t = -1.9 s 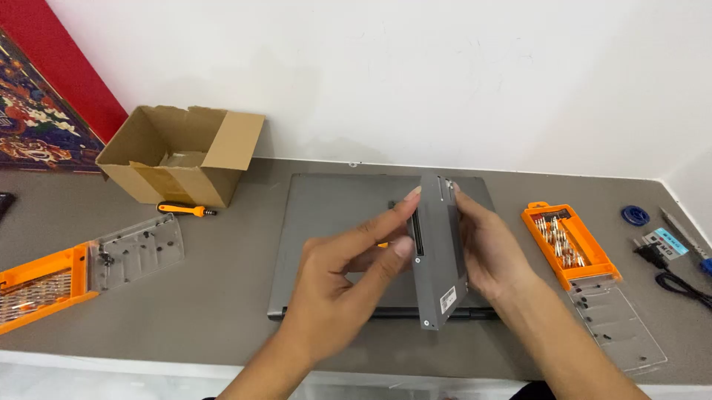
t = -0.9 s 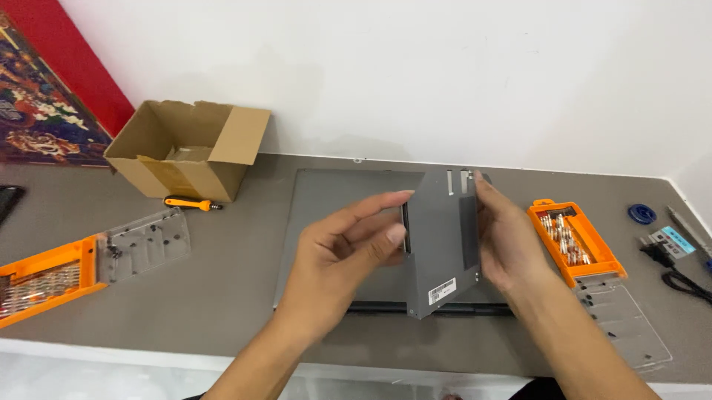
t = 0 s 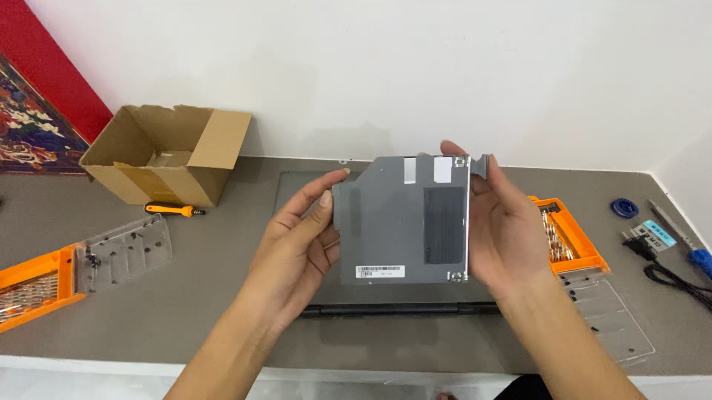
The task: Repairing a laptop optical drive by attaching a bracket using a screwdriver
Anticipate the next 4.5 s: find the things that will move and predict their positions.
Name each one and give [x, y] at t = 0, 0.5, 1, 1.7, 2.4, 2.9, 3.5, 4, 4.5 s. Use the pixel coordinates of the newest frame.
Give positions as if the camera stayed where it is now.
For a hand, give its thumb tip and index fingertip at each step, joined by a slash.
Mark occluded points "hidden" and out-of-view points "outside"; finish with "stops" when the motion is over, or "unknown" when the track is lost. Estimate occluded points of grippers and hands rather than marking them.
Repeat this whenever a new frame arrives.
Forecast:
gray and silver laptop optical drive: [402, 221] [405, 224] [391, 227] [337, 213] [321, 268] [284, 287] [245, 254] [229, 284] [277, 218]
small metal bracket with gray plastic latch: [477, 167] [484, 169] [466, 169] [447, 162] [435, 196] [448, 200] [433, 210] [417, 212] [423, 204]
left hand: [330, 198]/[346, 176] [360, 213]/[352, 187] [333, 195]/[331, 199] [274, 173]/[280, 178] [301, 189]/[315, 190] [306, 200]/[313, 196] [312, 225]/[337, 243] [317, 238]/[340, 256] [253, 191]/[263, 192]
right hand: [488, 156]/[446, 147] [496, 157]/[452, 146] [468, 171]/[437, 150] [480, 166]/[479, 167] [455, 182]/[441, 149] [454, 198]/[420, 153] [440, 208]/[418, 172] [425, 208]/[429, 199] [436, 201]/[443, 210]

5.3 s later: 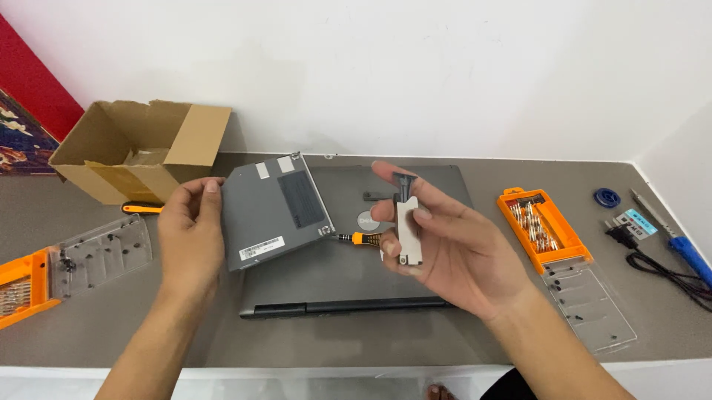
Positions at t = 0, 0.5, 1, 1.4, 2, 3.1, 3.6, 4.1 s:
gray and silver laptop optical drive: [274, 212] [272, 215] [270, 216] [285, 221] [242, 246] [321, 246] [325, 248] [341, 245]
small metal bracket with gray plastic latch: [407, 222] [408, 227] [413, 221] [416, 196] [406, 193] [416, 194] [413, 195] [407, 190]
left hand: [211, 184]/[223, 184] [209, 183]/[223, 184] [208, 182]/[223, 182] [218, 181]/[236, 178] [277, 209]/[322, 220] [296, 192]/[291, 219] [299, 195]/[290, 224] [308, 202]/[300, 229]
right hand: [416, 217]/[377, 170] [418, 220]/[384, 167] [413, 226]/[394, 166] [423, 188]/[424, 156] [423, 189]/[443, 183] [432, 189]/[435, 177] [422, 191]/[425, 179] [404, 206]/[407, 156]

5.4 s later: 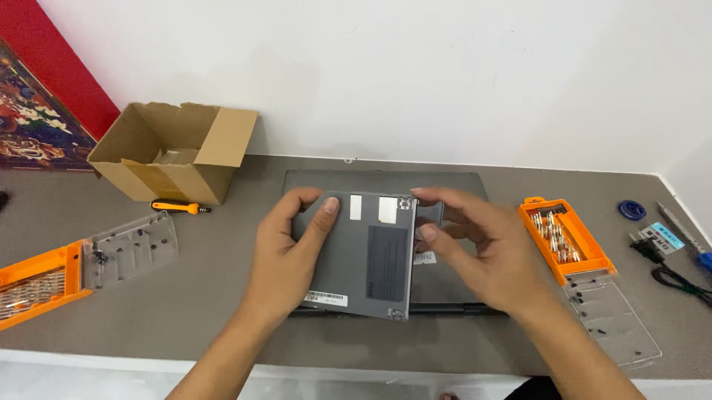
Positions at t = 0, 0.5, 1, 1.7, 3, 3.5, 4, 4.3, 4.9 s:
gray and silver laptop optical drive: [358, 253] [365, 259] [366, 230] [376, 188] [333, 153] [327, 149] [295, 166] [298, 191] [315, 214]
small metal bracket with gray plastic latch: [429, 213] hidden hidden hidden [423, 189] [434, 187] [437, 194] [433, 201] [432, 218]
left hand: [332, 204]/[336, 216] [333, 204]/[343, 209] [349, 221]/[340, 212] [351, 243]/[308, 168] [316, 204]/[306, 167] [307, 203]/[295, 163] [273, 186]/[264, 164] [271, 194]/[271, 186] [288, 216]/[271, 221]
right hand: [423, 232]/[412, 193] [387, 272]/[421, 162] [413, 227]/[409, 184] [478, 205]/[461, 223] [426, 213]/[429, 181] [459, 187]/[462, 184] [466, 185]/[458, 177] [466, 195]/[456, 183] [464, 210]/[455, 199]

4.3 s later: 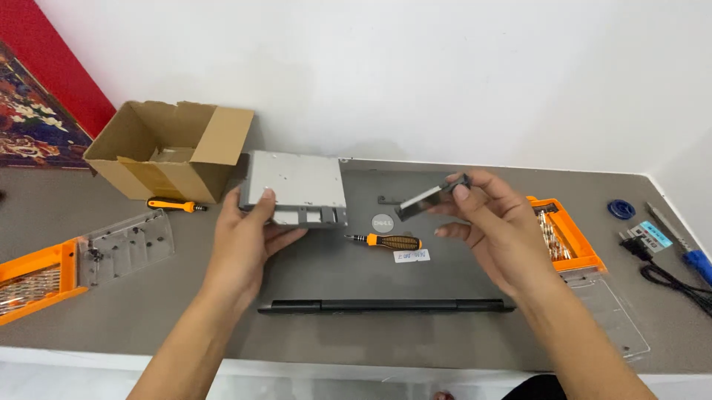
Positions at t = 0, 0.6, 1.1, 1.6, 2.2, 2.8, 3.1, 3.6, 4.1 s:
gray and silver laptop optical drive: [295, 189] [312, 212] [315, 199] stops
small metal bracket with gray plastic latch: [428, 199] [427, 215] [406, 220] [401, 219] [392, 217] [389, 216] [389, 213] [389, 222] [391, 230]
left hand: [269, 192]/[268, 184] [285, 214]/[268, 219] [391, 241]/[393, 213] [378, 228]/[390, 215] [377, 230]/[380, 216] [384, 232]/[384, 216] [380, 226]/[382, 207] [374, 224]/[383, 215] [379, 231]/[386, 219]
right hand: [460, 193]/[450, 182] [458, 207]/[449, 197] [433, 212]/[432, 203] [425, 211]/[424, 218] [416, 221]/[409, 201] [396, 237]/[394, 179] [394, 240]/[399, 174] [413, 240]/[406, 207] [413, 247]/[409, 217]

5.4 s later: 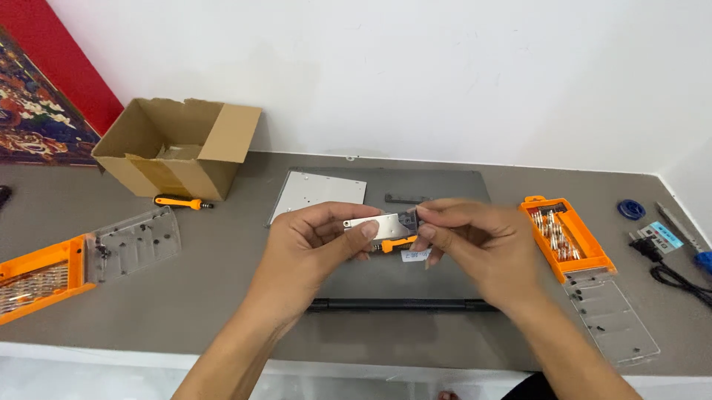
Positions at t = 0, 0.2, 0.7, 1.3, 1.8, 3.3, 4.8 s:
gray and silver laptop optical drive: [318, 197] [318, 197] [318, 197] [318, 197] [318, 197] [336, 193] [396, 222]
small metal bracket with gray plastic latch: [384, 226] [385, 231] [392, 220] [397, 209] [399, 203] hidden hidden
left hand: [376, 229]/[381, 217] [378, 233]/[383, 222] [380, 228]/[383, 212] [387, 222]/[388, 184] [384, 191]/[405, 192] [300, 180]/[279, 153] [412, 212]/[385, 160]
right hand: [423, 233]/[417, 217] [419, 235]/[415, 220] [448, 210]/[436, 192] [418, 227]/[411, 217] [417, 223]/[405, 223] [393, 229]/[377, 209] [411, 255]/[420, 200]

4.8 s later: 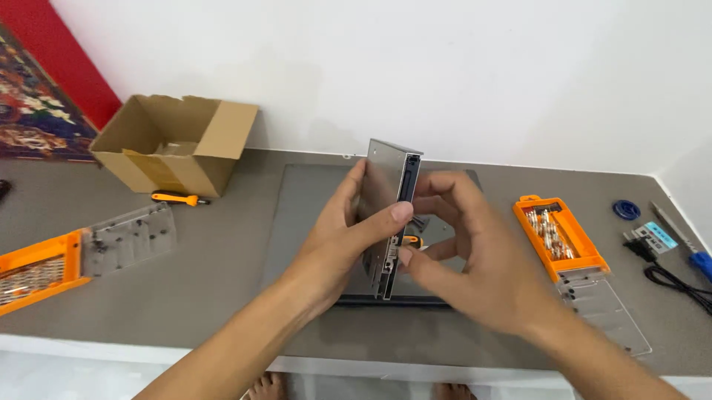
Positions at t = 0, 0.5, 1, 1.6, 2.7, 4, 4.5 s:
gray and silver laptop optical drive: [388, 217] [419, 216] [428, 222] [415, 214] [452, 239] [442, 266] [437, 264]
left hand: [405, 207]/[381, 157] [436, 206]/[396, 158] [446, 202]/[442, 180] [429, 191]/[431, 192] [465, 258]/[421, 172] [388, 230]/[438, 252] [389, 221]/[433, 251]
right hand: [404, 251]/[414, 197] [432, 253]/[433, 168] [444, 251]/[442, 167] [431, 291]/[428, 195] [485, 242]/[479, 180] [455, 254]/[476, 208] [449, 253]/[471, 210]

